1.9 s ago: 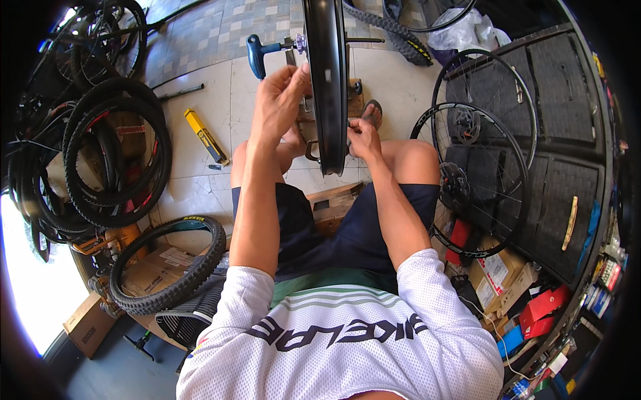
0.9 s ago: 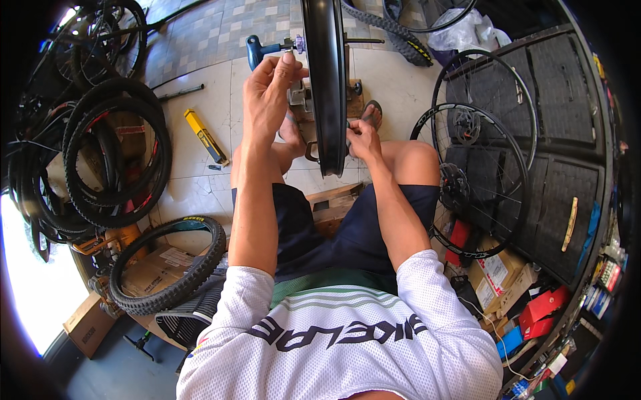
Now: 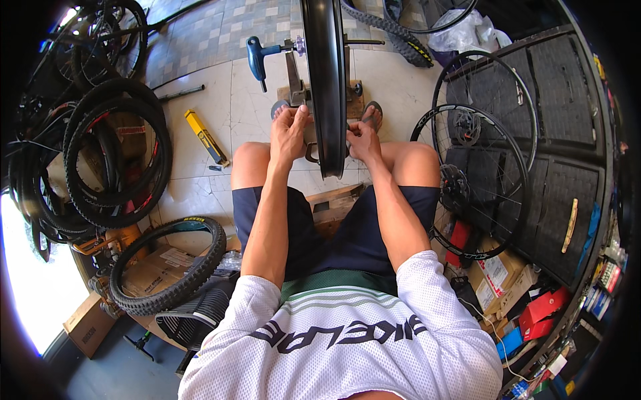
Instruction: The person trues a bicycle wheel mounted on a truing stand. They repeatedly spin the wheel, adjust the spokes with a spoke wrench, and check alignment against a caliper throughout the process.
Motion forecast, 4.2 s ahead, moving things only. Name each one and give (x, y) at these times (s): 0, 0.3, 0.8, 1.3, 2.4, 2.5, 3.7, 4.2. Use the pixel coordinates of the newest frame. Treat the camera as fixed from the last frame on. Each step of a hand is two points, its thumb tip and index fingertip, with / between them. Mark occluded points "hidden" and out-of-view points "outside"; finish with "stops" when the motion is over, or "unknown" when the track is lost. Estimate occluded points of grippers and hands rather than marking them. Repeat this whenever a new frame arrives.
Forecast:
black bicycle wheel with purple hub: (327, 82) (326, 81) (321, 78) (327, 70) (328, 76) (327, 76) (284, 48) (270, 47)
small dark green spoke wrench: hidden hidden (345, 128) hidden hidden hidden (366, 124) (357, 120)
left hand: (309, 113)/(307, 120) (309, 119)/(306, 124) (308, 118)/(312, 123) (276, 82)/(297, 99) (294, 112)/(304, 124) (294, 113)/(305, 125) (297, 127)/(294, 128) (293, 132)/(290, 133)
right hand: (345, 130)/(348, 130) (345, 130)/(348, 129) (345, 130)/(348, 129) (344, 133)/(348, 131) (346, 139)/(350, 138) (346, 139)/(350, 138) (363, 126)/(369, 126) (358, 124)/(362, 128)

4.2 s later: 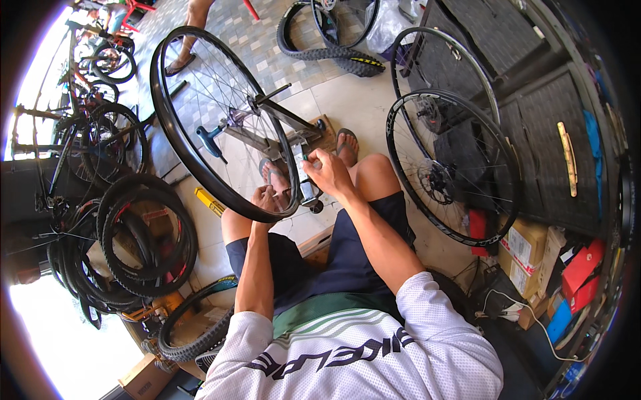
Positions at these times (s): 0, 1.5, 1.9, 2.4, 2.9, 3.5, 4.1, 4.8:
small dark green spoke wrench: (304, 158) (305, 161) (304, 163) (308, 162) (294, 176) (291, 188) (294, 191) (295, 183)
left hand: (272, 185)/(272, 185) (266, 163)/(274, 166) (259, 166)/(268, 165) (280, 168)/(283, 163) (278, 169)/(280, 165) (285, 181)/(288, 190) (290, 182)/(283, 194) (284, 180)/(287, 183)
right hand: (305, 162)/(313, 162) (303, 165)/(313, 163) (303, 165)/(314, 162) (305, 165)/(315, 165) (293, 179)/(302, 179) (288, 193)/(295, 188) (292, 192)/(294, 188) (295, 186)/(301, 183)

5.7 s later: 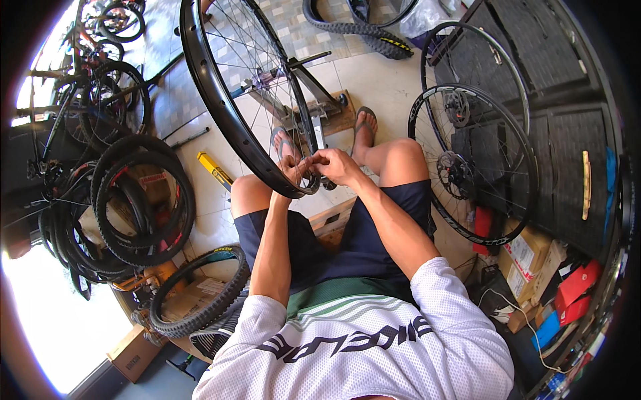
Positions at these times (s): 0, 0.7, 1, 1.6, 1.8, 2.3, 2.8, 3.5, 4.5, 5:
small dark green spoke wrench: (314, 164) (313, 153) (310, 167) (310, 164) (313, 163) (316, 146) (309, 164) (315, 162) (312, 162) (309, 163)
left hand: (309, 157)/(300, 168) (300, 150)/(300, 150) (303, 151)/(302, 152) (305, 154)/(307, 163) (309, 152)/(306, 165) (296, 147)/(301, 155) (304, 152)/(304, 158) (311, 151)/(302, 165) (307, 152)/(308, 165) (299, 148)/(300, 162)
right hand: (312, 167)/(312, 163) (314, 158)/(320, 158) (313, 164)/(319, 161) (311, 168)/(314, 164) (312, 167)/(315, 164) (317, 153)/(321, 153) (313, 164)/(317, 161) stops

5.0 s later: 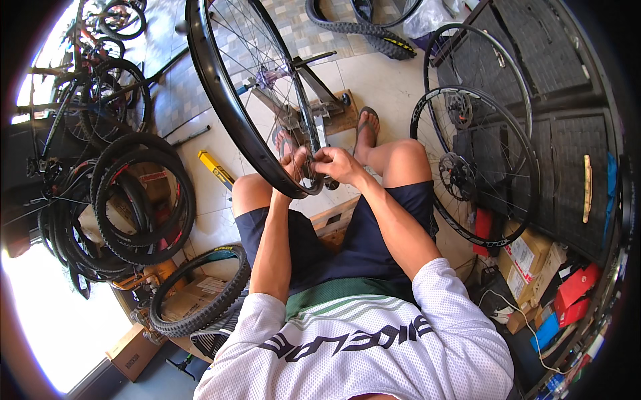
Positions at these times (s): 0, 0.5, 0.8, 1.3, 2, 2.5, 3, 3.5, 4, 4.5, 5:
small dark green spoke wrench: (311, 163) (318, 155) (314, 163) (317, 163) (317, 152) (317, 161) (320, 140) (310, 167) (309, 164) (318, 162) (319, 148)
left hand: (302, 148)/(302, 162) (306, 151)/(306, 154) (309, 153)/(307, 162) (312, 152)/(304, 167) (307, 147)/(308, 149) (312, 152)/(305, 164) (295, 146)/(300, 154) (304, 152)/(307, 153) (303, 159)/(311, 157) (315, 155)/(305, 164) (304, 149)/(304, 153)
right hand: (314, 163)/(315, 160) (318, 162)/(323, 158) (315, 165)/(317, 160) (316, 163)/(315, 160) (319, 157)/(324, 155) (316, 162)/(316, 158) (320, 146)/(319, 147) (313, 166)/(318, 160) (310, 169)/(314, 161) (317, 165)/(318, 158) (320, 154)/(326, 152)

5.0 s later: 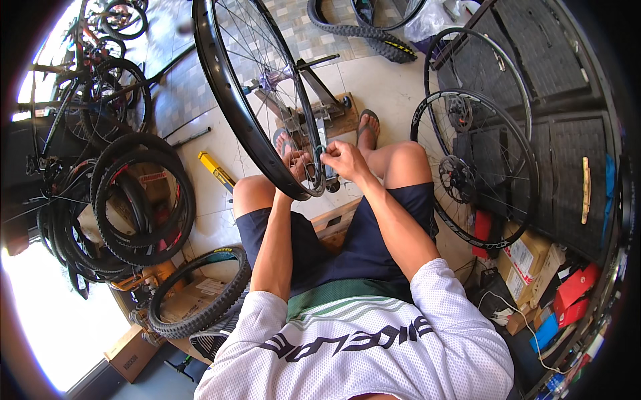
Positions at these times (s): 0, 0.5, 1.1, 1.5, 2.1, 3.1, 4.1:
small dark green spoke wrench: (319, 151) (317, 164) (319, 153) (318, 157) (311, 167) (320, 155) (319, 166)
right hand: (320, 157)/(326, 155) (316, 168)/(318, 163) (316, 159)/(316, 157) (318, 161)/(325, 159) (314, 171)/(316, 165) (320, 159)/(326, 158) (314, 169)/(313, 165)

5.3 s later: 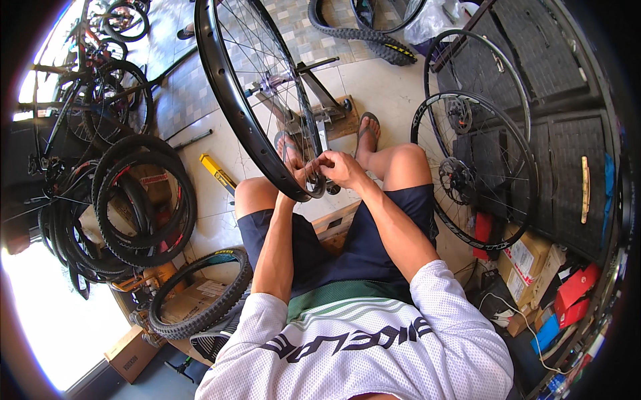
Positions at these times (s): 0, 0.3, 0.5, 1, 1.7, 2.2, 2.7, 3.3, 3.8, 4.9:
left hand: (314, 159)/(309, 168) (316, 157)/(309, 170) (307, 149)/(307, 162) (310, 153)/(307, 156) (316, 159)/(310, 170) (314, 153)/(307, 164) (306, 151)/(306, 155) (310, 159)/(309, 169) (317, 158)/(306, 171) (310, 154)/(310, 156)

